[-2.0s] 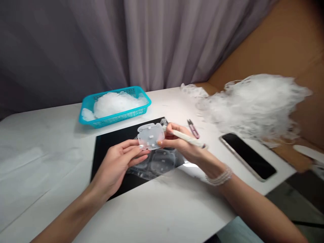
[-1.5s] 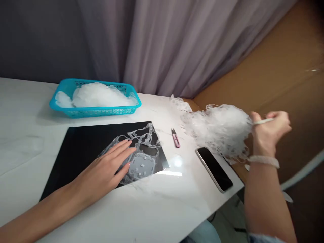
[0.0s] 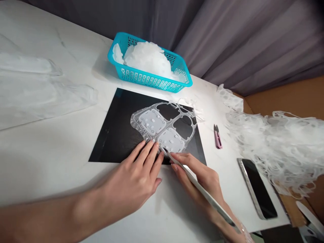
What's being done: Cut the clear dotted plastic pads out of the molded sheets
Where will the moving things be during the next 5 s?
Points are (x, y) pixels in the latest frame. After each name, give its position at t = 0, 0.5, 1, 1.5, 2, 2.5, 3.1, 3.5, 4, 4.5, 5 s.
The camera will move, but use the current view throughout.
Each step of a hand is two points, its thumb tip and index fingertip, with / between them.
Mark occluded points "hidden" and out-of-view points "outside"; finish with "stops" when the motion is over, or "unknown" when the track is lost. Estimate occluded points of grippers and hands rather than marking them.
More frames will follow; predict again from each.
white-handled craft knife: (202, 191) (196, 200) (204, 222) (197, 217) (210, 230) (209, 199) (196, 211) (235, 158) (292, 156) outside (282, 174)
clear dotted plastic pad: (172, 141) (172, 141) (172, 141) (172, 141) (172, 141) (172, 141) (172, 141) (179, 133) (213, 132) (217, 131) (166, 144)
clear molded sheet with cut-out holes: (165, 126) (165, 126) (165, 126) (165, 126) (165, 126) (165, 126) (165, 126) (169, 126) (180, 127) (193, 127) (202, 126)
left hand: (161, 175)/(163, 152) (155, 174)/(163, 153) (151, 174)/(164, 154) (151, 176)/(160, 159) (156, 178)/(164, 156) (156, 174)/(163, 156) (158, 170)/(164, 153) (157, 169)/(168, 151) (155, 170)/(168, 152) (181, 152)/(182, 146) (180, 148)/(181, 145)
right hand: (177, 167)/(170, 157) (179, 173)/(165, 160) (182, 180)/(169, 170) (175, 176)/(164, 168) (181, 177)/(171, 171) (176, 164)/(164, 153) (174, 168)/(162, 150) (206, 141)/(200, 126) (251, 132)/(248, 122) (277, 147)/(273, 128) (241, 143)/(216, 148)

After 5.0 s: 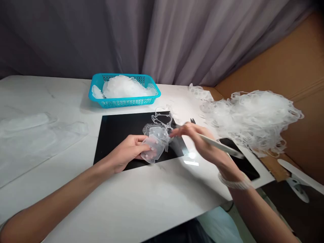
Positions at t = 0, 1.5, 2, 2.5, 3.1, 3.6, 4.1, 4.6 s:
white-handled craft knife: (210, 141) (191, 142) (197, 144) (192, 155) (183, 141) (199, 149) (202, 142) (200, 140)
clear dotted plastic pad: (153, 148) (153, 143) (159, 140) (152, 150) (154, 158) (158, 146) (164, 147) (166, 150)
clear molded sheet with cut-out holes: (161, 127) (161, 125) (161, 125) (161, 125) (161, 130) (163, 134) stops
left hand: (156, 147)/(159, 144) (156, 134)/(159, 136) (155, 133)/(159, 135) (164, 147)/(158, 133) (168, 160)/(156, 126) (165, 144)/(160, 135) (162, 142)/(159, 145) (163, 143)/(164, 144)
right hand: (184, 130)/(177, 138) (166, 137)/(181, 139) (171, 139)/(190, 143) (171, 145)/(184, 149) (173, 135)/(177, 139) (172, 142)/(194, 150) (175, 143)/(197, 152) (173, 140)/(196, 149)

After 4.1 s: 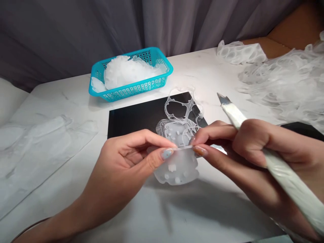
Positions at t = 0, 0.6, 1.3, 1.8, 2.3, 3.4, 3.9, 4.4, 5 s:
white-handled craft knife: (271, 159) (267, 154) (268, 162) hidden hidden (195, 168) (181, 191) (184, 187) (189, 186)
clear dotted plastic pad: (176, 165) (180, 177) (178, 173) hidden hidden hidden hidden hidden hidden
clear dotted plastic pad: (176, 132) (176, 132) (176, 132) (176, 132) (176, 132) (176, 132) (176, 132) (176, 132) (145, 130)
clear molded sheet with cut-out holes: (180, 118) (180, 118) (180, 118) (180, 118) (180, 118) (180, 118) (180, 118) (180, 118) (155, 121)
left hand: (174, 149)/(170, 152) (176, 153)/(178, 154) (175, 151)/(181, 143) (176, 159)/(181, 140) (179, 171)/(175, 146) (164, 171)/(159, 148) (162, 171)/(157, 148) (161, 173)/(163, 156) (163, 177)/(162, 159)
right hand: (198, 154)/(252, 173) (193, 153)/(248, 167) (190, 146)/(242, 160) unknown

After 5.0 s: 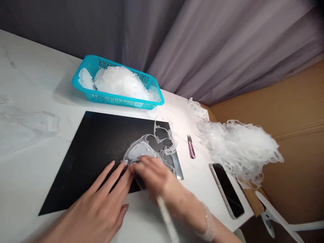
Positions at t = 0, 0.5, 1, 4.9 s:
white-handled craft knife: (165, 213) (248, 163) (238, 195) hidden
clear dotted plastic pad: (142, 152) (200, 143) (174, 151) hidden
clear molded sheet with cut-out holes: (153, 145) (124, 160) (113, 148) hidden
left hand: (134, 204)/(134, 182) (134, 189)/(139, 175) (111, 156)/(141, 159) outside
right hand: (152, 169)/(139, 160) (227, 148)/(223, 142) (209, 168)/(193, 162) unknown

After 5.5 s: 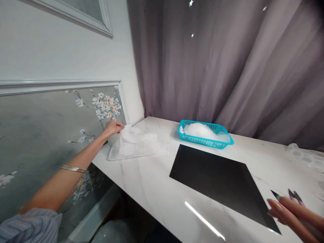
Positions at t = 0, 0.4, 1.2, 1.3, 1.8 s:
white-handled craft knife: hidden (203, 154) (222, 131) (217, 139) (218, 153)
long clear molded sheet of dotted pads: (141, 135) (145, 131) (171, 144) (172, 144) (182, 144)

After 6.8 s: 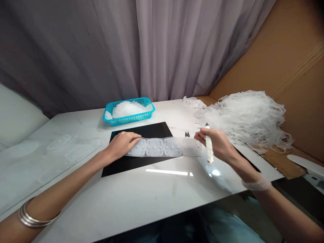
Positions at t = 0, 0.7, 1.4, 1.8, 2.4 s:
white-handled craft knife: (209, 145) (209, 111) (169, 124) (162, 139) (161, 147)
long clear molded sheet of dotted pads: (163, 147) (132, 165) (138, 161) (135, 164) (135, 164)
left hand: (140, 139)/(143, 138) (98, 143)/(102, 133) (143, 144)/(148, 138) (147, 146)/(150, 139) (147, 146)/(150, 138)
right hand: (198, 138)/(205, 143) (191, 105)/(195, 108) (154, 119)/(153, 124) (150, 135)/(149, 137) (151, 139)/(149, 142)

